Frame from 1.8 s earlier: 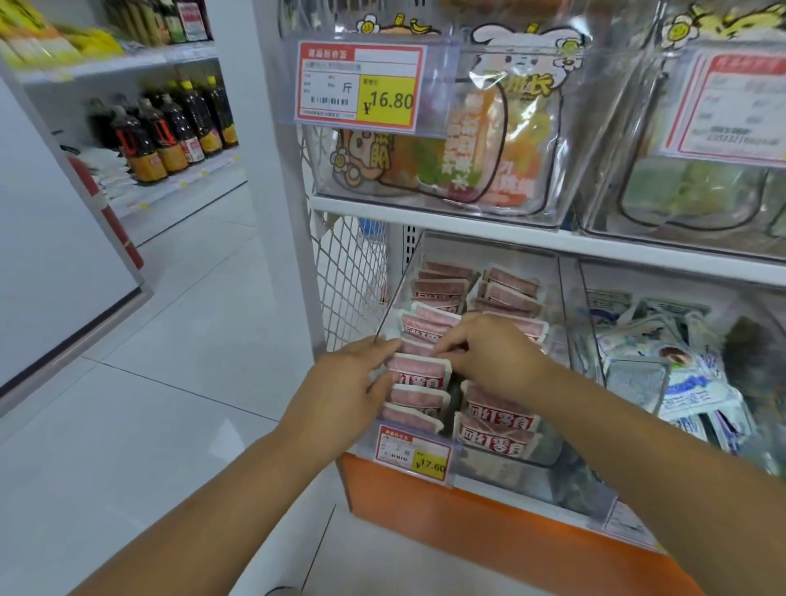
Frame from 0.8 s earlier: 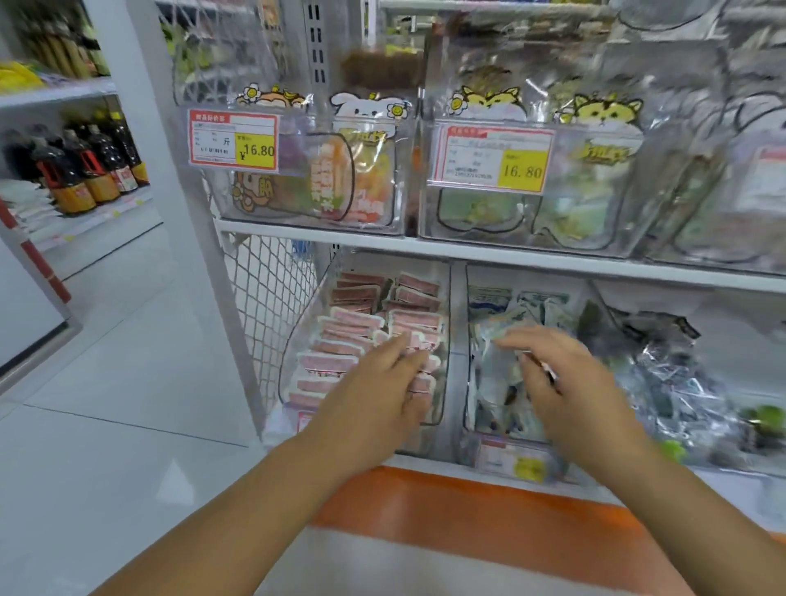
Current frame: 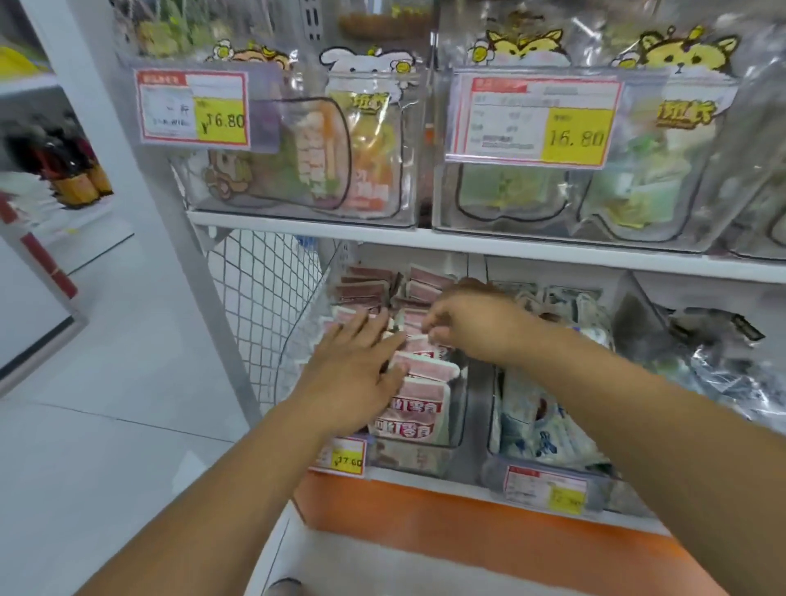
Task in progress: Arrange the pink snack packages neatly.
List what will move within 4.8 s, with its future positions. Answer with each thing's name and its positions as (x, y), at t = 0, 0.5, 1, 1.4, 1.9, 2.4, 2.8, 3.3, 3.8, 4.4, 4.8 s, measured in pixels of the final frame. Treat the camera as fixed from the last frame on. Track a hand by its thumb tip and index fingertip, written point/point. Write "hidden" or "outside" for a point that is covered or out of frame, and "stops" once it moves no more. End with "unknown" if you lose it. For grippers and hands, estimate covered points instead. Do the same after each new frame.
left hand: (406, 359)/(408, 323) (394, 347)/(397, 297) (390, 348)/(389, 308) (388, 352)/(385, 312) (386, 350)/(366, 309) (386, 352)/(369, 312) (406, 342)/(397, 303) (401, 349)/(406, 326) (401, 359)/(405, 337) (394, 362)/(403, 358) (396, 367)/(406, 363)
right hand: (424, 332)/(421, 327) (421, 327)/(441, 321) (381, 317)/(387, 318) (371, 294)/(373, 307) (362, 297)/(364, 294) (361, 328)/(352, 324) (425, 310)/(425, 304) (414, 344)/(432, 336) (432, 348)/(442, 341) (441, 341)/(437, 342) (434, 358)/(428, 348)

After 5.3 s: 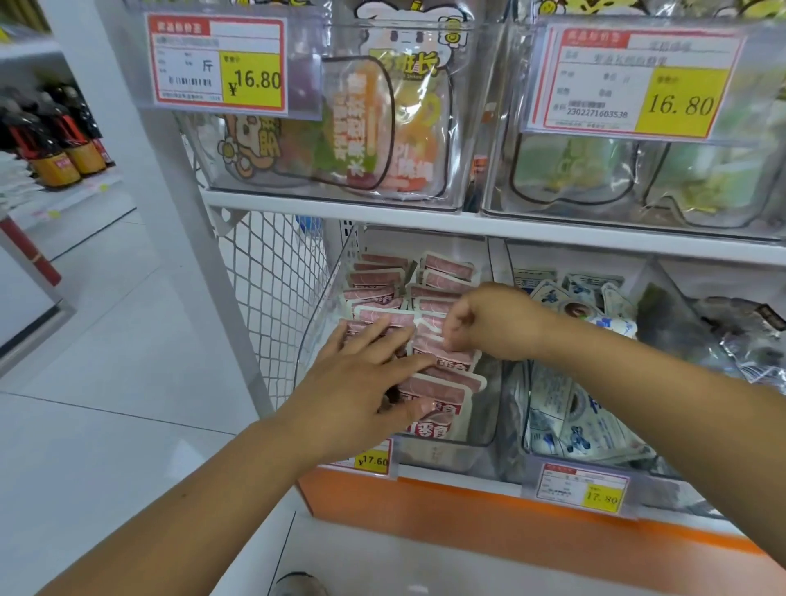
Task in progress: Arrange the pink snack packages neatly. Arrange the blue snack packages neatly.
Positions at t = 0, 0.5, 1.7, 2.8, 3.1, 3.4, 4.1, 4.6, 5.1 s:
blue and white plum packet: (551, 393) (551, 393) (583, 333) (660, 405) (662, 409) (674, 413) (677, 413) (687, 411) (673, 412)
blue and white plum packet: hidden hidden hidden (547, 339) (547, 339) (564, 337) (547, 322) (563, 336) (542, 326)
left hand: (430, 400)/(439, 347) (426, 402)/(421, 331) (618, 377)/(564, 323) (642, 400)/(597, 355) (657, 406)/(563, 337) (669, 418)/(583, 339) (668, 417)/(591, 343) (672, 414)/(585, 324) (659, 415)/(570, 341)
right hand: (437, 342)/(442, 345) (443, 396)/(442, 337) (587, 337)/(608, 364) (575, 301)/(552, 298) (573, 341)/(548, 316) (609, 337)/(583, 344) (551, 333)/(532, 308) (587, 341)/(565, 327) (558, 311)/(559, 315)

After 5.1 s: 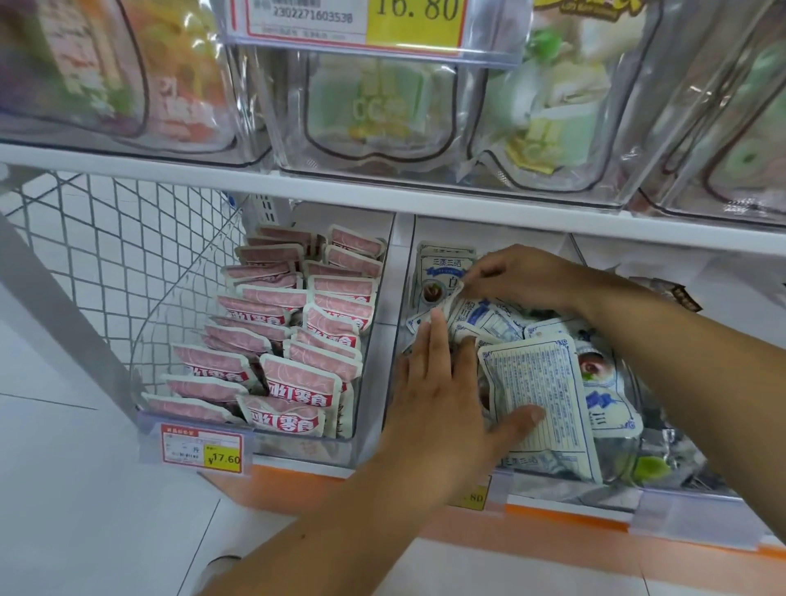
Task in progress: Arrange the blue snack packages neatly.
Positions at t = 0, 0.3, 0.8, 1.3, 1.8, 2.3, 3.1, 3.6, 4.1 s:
blue and white plum packet: (539, 403) (539, 402) (540, 404) (473, 400) stops
blue and white plum packet: (442, 307) (442, 284) (454, 273) (449, 276) (442, 252) (439, 258) (434, 268) (443, 274) (442, 271)
left hand: (536, 405)/(465, 323) (536, 405)/(466, 325) (533, 369)/(454, 292) (454, 275)/(431, 257) (446, 226)/(420, 205) unknown
right hand: (457, 291)/(462, 295) (472, 248)/(475, 262) (475, 261)/(475, 268) (481, 300)/(464, 275) (471, 279)/(508, 323) (457, 284)/(482, 301) (462, 318)/(474, 292) (504, 335)/(478, 353) (494, 295)/(490, 305)

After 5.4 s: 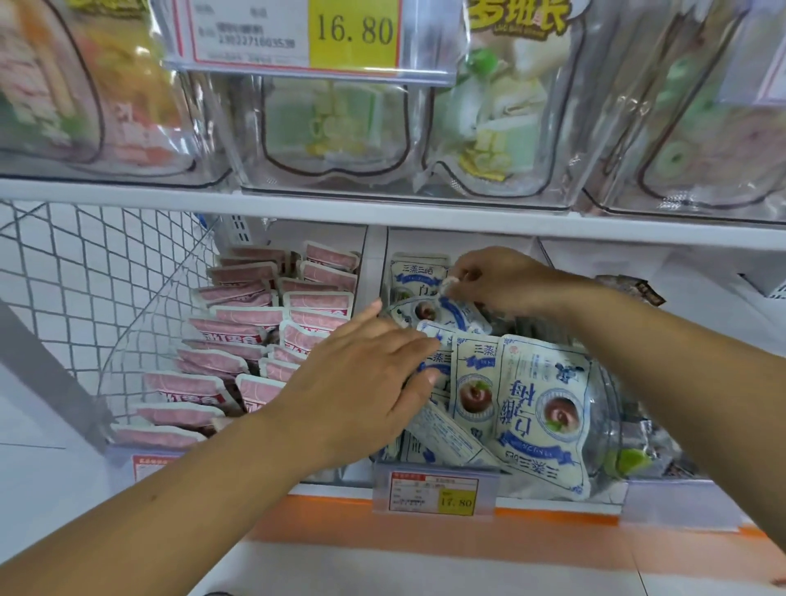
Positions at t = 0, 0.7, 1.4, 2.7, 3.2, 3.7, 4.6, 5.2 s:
blue and white plum packet: (445, 434) (445, 434) (445, 434) (445, 434) (445, 434) (445, 434) (441, 414) (439, 402)
blue and white plum packet: (544, 413) (544, 413) (544, 413) (544, 413) (544, 413) (544, 413) (405, 376) (337, 359)
blue and white plum packet: (475, 381) (475, 381) (475, 381) (475, 381) (505, 362) (541, 413) (370, 385) (299, 270)
blue and white plum packet: (442, 315) (415, 306) (418, 330) (415, 316) stops
left hand: (438, 363)/(434, 341) (433, 369)/(428, 344) (422, 391)/(421, 359) (428, 392)/(430, 360) (431, 381)/(434, 375) (498, 383)/(500, 336) (354, 311)/(413, 316) (341, 335)/(336, 309)
right hand: (442, 287)/(450, 294) (426, 289)/(463, 309) (409, 303)/(419, 307) (446, 308)/(452, 303) (508, 320)/(504, 304) (528, 331)/(517, 318) (408, 416)/(405, 325) (422, 413)/(472, 413)

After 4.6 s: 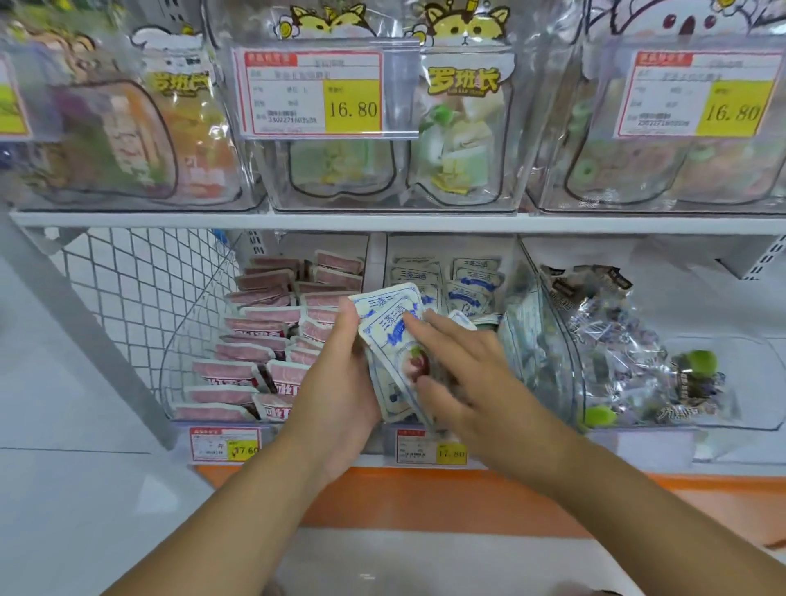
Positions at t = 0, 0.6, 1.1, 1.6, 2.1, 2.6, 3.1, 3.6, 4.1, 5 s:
blue and white plum packet: (435, 380) (432, 369) (430, 360) (396, 361) (423, 326) (320, 324) (318, 330) (313, 329) (316, 333) (326, 342)
blue and white plum packet: (403, 347) (350, 338) (361, 338) (335, 319) (360, 345) (255, 303) (258, 304) (254, 305) (258, 307) (270, 312)
blue and white plum packet: (375, 338) (327, 264) (341, 276) (314, 271) (338, 276) (272, 257) (280, 262) (274, 262) (282, 266) (291, 268)
blue and white plum packet: hidden hidden hidden hidden hidden (436, 346) (462, 328) (417, 315) (414, 326) (411, 322)
left hand: (361, 299)/(408, 304) (352, 320)/(347, 301) (373, 327)/(371, 305) (373, 370)/(362, 308) (375, 317)/(374, 297) (324, 312)/(314, 288) (321, 318)/(313, 295) (316, 317)/(308, 295) (324, 323)/(319, 303) (331, 330)/(328, 307)
right hand: (406, 377)/(401, 308) (421, 383)/(461, 381) (450, 377)/(433, 362) (452, 368)/(426, 329) (438, 329)/(460, 325) (451, 327)/(454, 326) (452, 330)/(471, 318) (409, 305)/(420, 283) (401, 338)/(424, 303) (457, 320)/(441, 300)

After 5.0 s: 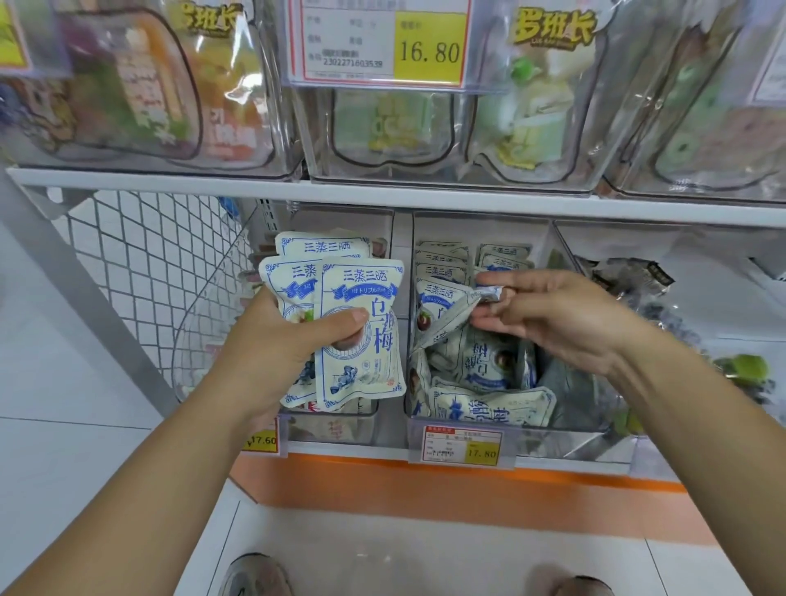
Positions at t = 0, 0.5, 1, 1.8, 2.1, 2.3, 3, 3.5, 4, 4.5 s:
blue and white plum packet: (360, 332) (359, 332) (362, 333) (338, 335) (343, 340) (344, 342) (345, 348) (363, 344) stops
blue and white plum packet: (295, 295) (293, 295) (295, 295) (271, 297) (277, 300) (278, 301) (279, 306) (298, 301) stops
blue and white plum packet: (322, 247) (321, 247) (325, 248) (300, 251) (307, 254) (308, 255) (308, 258) (329, 256) (323, 252) (328, 255)
blue and white plum packet: (447, 312) (462, 328) (468, 313) (444, 316) (438, 322) (426, 310) (426, 310) (426, 310) (426, 310) hidden
blue and white plum packet: hidden hidden hidden hidden (413, 377) (417, 375) (454, 329) (491, 321) (460, 349) (439, 329)
left hand: (361, 318)/(357, 292) (359, 319)/(355, 295) (380, 325)/(353, 292) (338, 324)/(335, 291) (344, 330)/(339, 299) (344, 330)/(337, 299) (349, 339)/(334, 301) (363, 332)/(358, 303) (358, 326)/(351, 295) (365, 334)/(356, 296)
right hand: (493, 312)/(475, 289) (459, 316)/(473, 294) (464, 335)/(477, 302) (447, 323)/(461, 302) (437, 336)/(489, 306) (414, 348)/(431, 339) (458, 338)/(463, 309) (489, 304)/(488, 270) (454, 362)/(490, 314) (438, 335)/(433, 277)

